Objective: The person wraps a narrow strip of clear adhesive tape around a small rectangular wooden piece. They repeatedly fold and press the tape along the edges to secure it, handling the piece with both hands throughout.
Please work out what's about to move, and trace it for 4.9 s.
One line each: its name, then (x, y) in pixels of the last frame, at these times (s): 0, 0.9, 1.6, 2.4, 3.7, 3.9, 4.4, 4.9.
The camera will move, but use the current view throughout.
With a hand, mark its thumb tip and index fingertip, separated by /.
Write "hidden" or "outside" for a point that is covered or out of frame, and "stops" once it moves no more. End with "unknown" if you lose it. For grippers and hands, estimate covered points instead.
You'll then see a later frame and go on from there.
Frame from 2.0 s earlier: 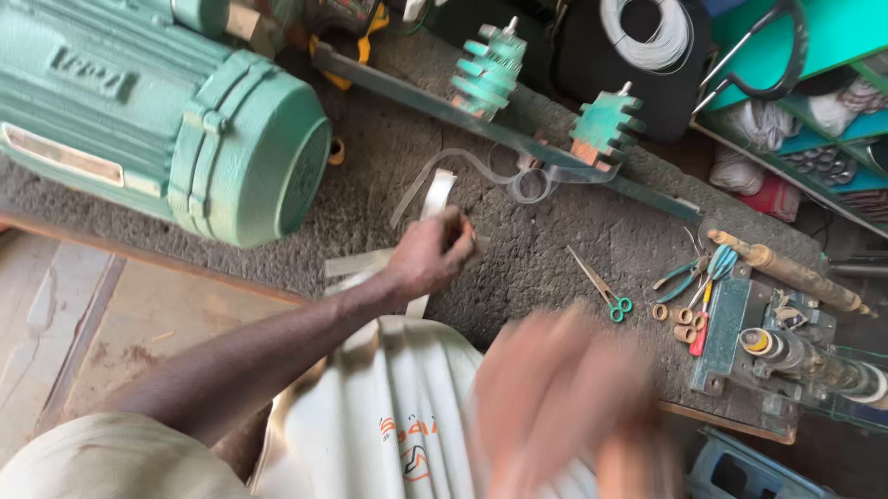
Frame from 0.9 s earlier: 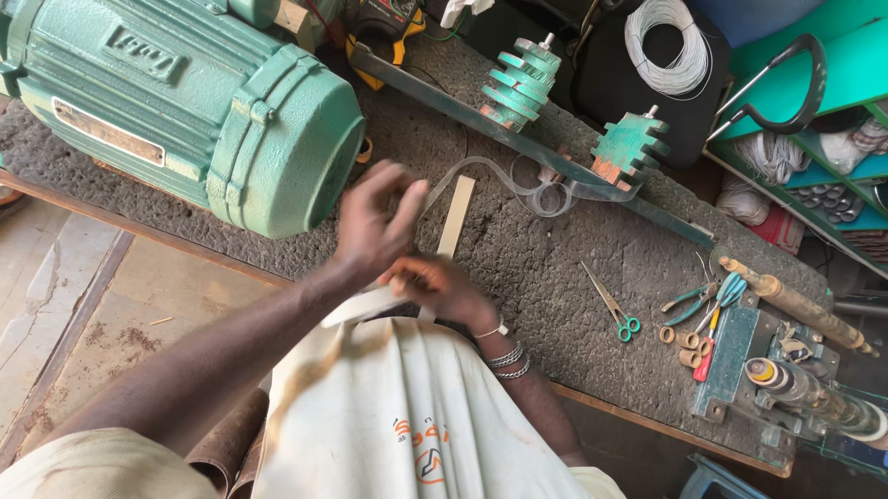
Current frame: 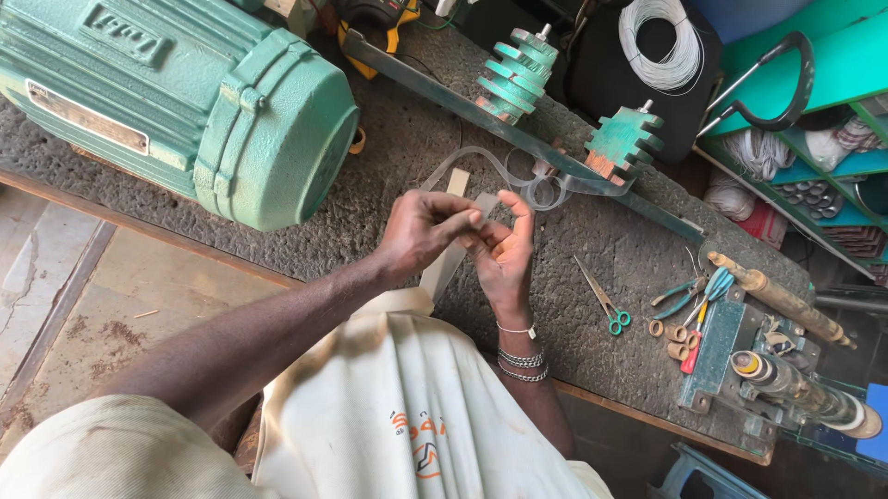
translucent tape strip: (451, 256) (457, 267) (454, 266) (439, 295) (459, 278) (459, 277) (459, 276) (433, 300)
left hand: (474, 219)/(475, 211) (481, 214)/(482, 217) (476, 224)/(473, 226) (448, 262)/(453, 269) (487, 227)/(486, 230) (488, 229)/(487, 234) (483, 231)/(482, 232) (464, 261)/(462, 284)
right hand: (468, 233)/(495, 201) (494, 220)/(499, 211) (489, 223)/(487, 218) (450, 214)/(450, 197) (499, 235)/(503, 224) (501, 234)/(500, 225) (506, 237)/(505, 235) (450, 212)/(452, 194)

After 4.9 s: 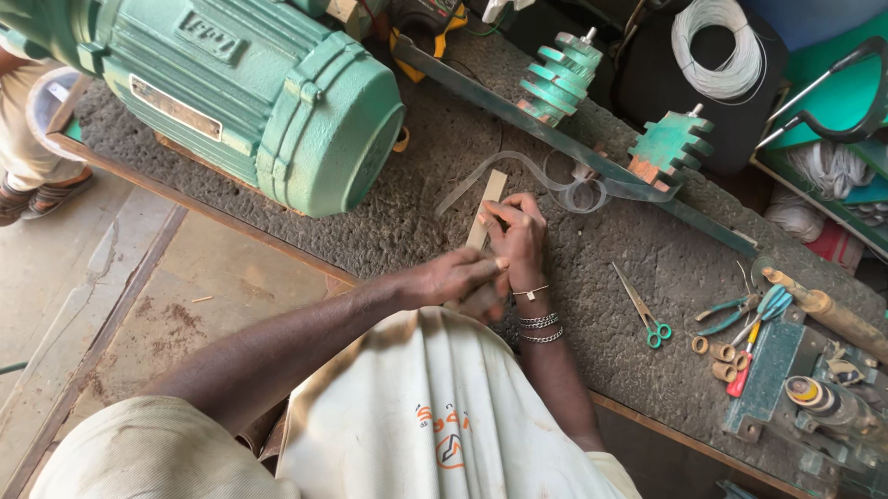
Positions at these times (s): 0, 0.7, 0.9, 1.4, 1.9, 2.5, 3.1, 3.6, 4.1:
translucent tape strip: (465, 298) (483, 272) (485, 272) (487, 269) (477, 278) (491, 258) (498, 229) (480, 270) (481, 278)
left hand: (497, 262)/(494, 284) (518, 229)/(521, 218) (518, 229)/(519, 225) (519, 220)/(518, 229) (517, 227)/(515, 228) (507, 228)/(507, 227) (499, 266)/(486, 281) (505, 223)/(511, 222) (513, 232)/(514, 233)
right hand: (486, 215)/(489, 197) (528, 230)/(531, 217) (528, 232)/(533, 223) (528, 227)/(535, 220) (527, 227)/(528, 219) (537, 222)/(533, 219) (508, 225)/(519, 209) (523, 235)/(525, 226) (526, 236)/(532, 229)

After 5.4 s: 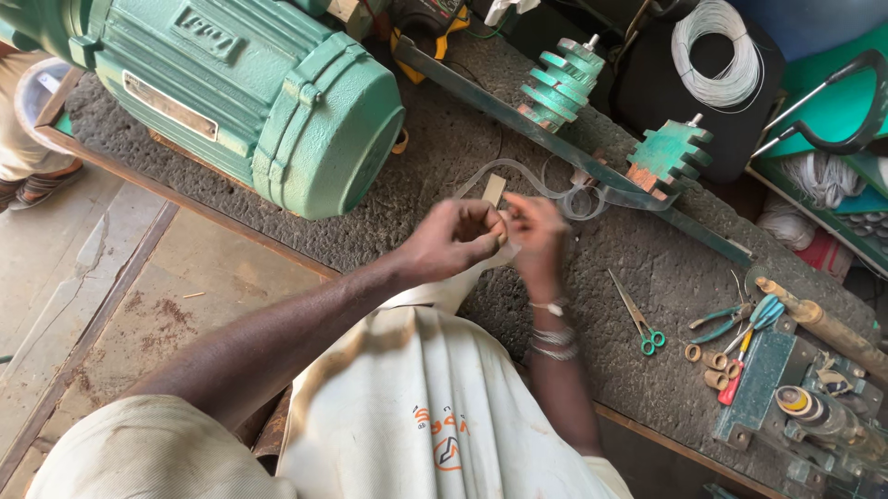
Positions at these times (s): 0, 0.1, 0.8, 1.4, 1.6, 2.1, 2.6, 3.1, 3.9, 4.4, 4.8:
translucent tape strip: (472, 274) (457, 286) (480, 282) (486, 286) (486, 287) (463, 293) (480, 282) (485, 286) (487, 278) (481, 271) (482, 283)
left hand: (501, 242)/(502, 244) (499, 254)/(502, 256) (522, 239)/(523, 234) (523, 242)/(521, 243) (521, 250)/(520, 251) (520, 265)/(523, 264) (518, 248)/(513, 233) (523, 246)/(519, 245) (514, 247)/(510, 250) (506, 244)/(497, 235) (519, 243)/(519, 240)
right hand: (507, 215)/(510, 200) (493, 218)/(497, 195) (536, 241)/(540, 233) (533, 248)/(537, 240) (535, 251)/(536, 245) (491, 223)/(500, 199) (522, 248)/(547, 219) (532, 251)/(540, 242) (525, 221)/(524, 210) (504, 247)/(527, 220) (529, 248)/(533, 239)

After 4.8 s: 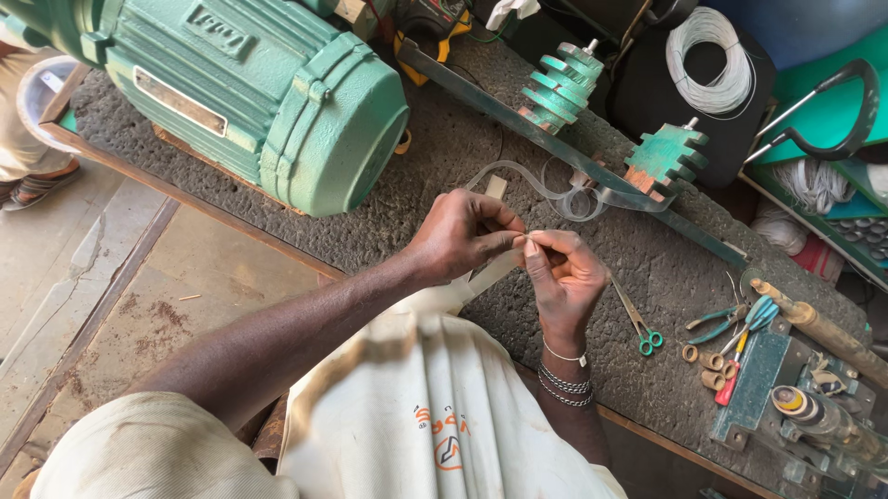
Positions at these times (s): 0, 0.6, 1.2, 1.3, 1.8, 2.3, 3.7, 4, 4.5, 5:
translucent tape strip: (483, 279) (486, 284) (479, 270) (473, 271) (463, 246) (440, 267) (486, 268) (483, 272) (447, 273) (417, 281)
black smartphone: hidden hidden hidden hidden (540, 333) (600, 305) stops
left hand: (519, 239)/(519, 237) (520, 243)/(518, 246) (516, 240)/(510, 243) (513, 241)/(509, 245) (456, 192)/(459, 203) (433, 191)/(443, 217) (507, 232)/(509, 233) (505, 235)/(506, 233) (472, 226)/(470, 226) (454, 251)/(447, 279)
right hand: (529, 244)/(533, 235) (532, 249)/(533, 243) (635, 424)/(531, 415) outside/(525, 484) (570, 329)/(550, 317) (506, 239)/(519, 217) (520, 240)/(524, 231) (518, 243)/(517, 234) (500, 218)/(505, 207) (480, 231)/(489, 219)

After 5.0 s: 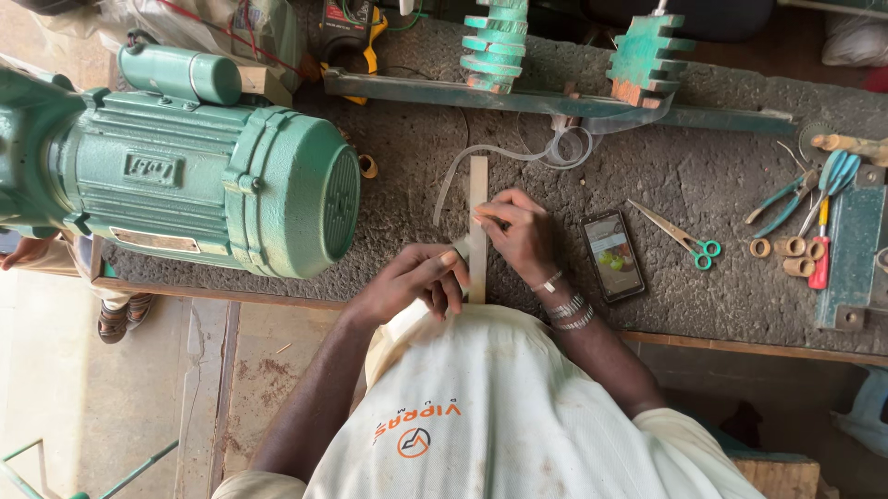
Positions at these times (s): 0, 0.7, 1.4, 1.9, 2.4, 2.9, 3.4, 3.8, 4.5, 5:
translucent tape strip: (427, 298) (482, 271) (479, 270) (458, 265) (474, 274) (481, 273) (480, 271) (475, 269) (487, 264) (492, 268)
left hand: (450, 257)/(456, 284) (496, 231)/(498, 225) (492, 232)/(492, 227) (455, 230)/(454, 236) (477, 238)/(478, 227) (485, 233)/(486, 232) (487, 237)/(486, 234) (474, 231)/(478, 229) (483, 251)/(480, 240) (495, 236)/(498, 231)
right hand: (477, 219)/(481, 205) (511, 231)/(511, 223) (506, 235)/(510, 230) (478, 204)/(478, 191) (494, 249)/(509, 218) (504, 237)/(507, 231) (500, 238)/(501, 230) (513, 230)/(516, 229) (501, 238)/(517, 207) (510, 236)/(511, 226)

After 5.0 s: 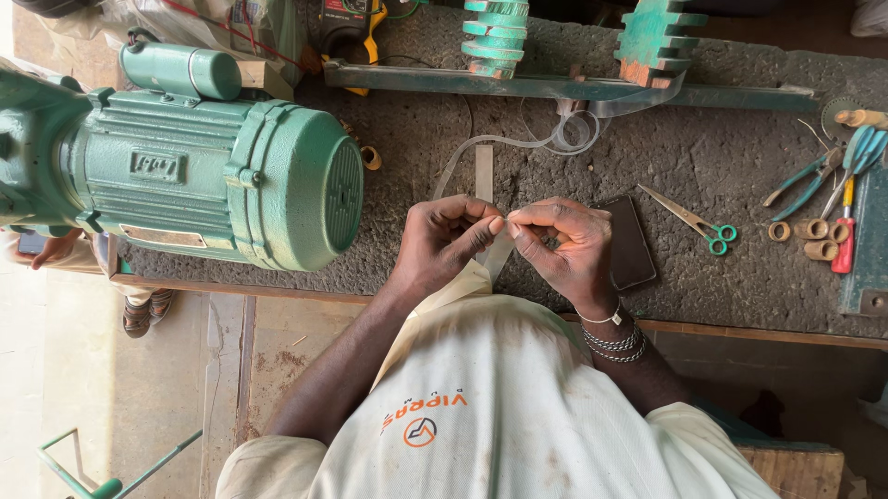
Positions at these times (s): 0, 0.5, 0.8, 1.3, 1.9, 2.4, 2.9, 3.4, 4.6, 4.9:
left hand: (497, 226)/(501, 221) (495, 220)/(497, 219) (494, 219)/(496, 214) (477, 215)/(480, 214) (459, 248)/(466, 236) (491, 231)/(495, 229) (490, 226)/(493, 225) (482, 223)/(485, 220) (495, 225)/(497, 220) (492, 219)/(495, 219)
right hand: (512, 225)/(513, 215) (511, 223)/(511, 211) (509, 221)/(509, 211) (531, 195)/(532, 195) (498, 229)/(506, 192) (507, 231)/(509, 224) (503, 226)/(505, 218) (525, 220)/(526, 220) (511, 225)/(511, 216) (510, 221)/(510, 214)

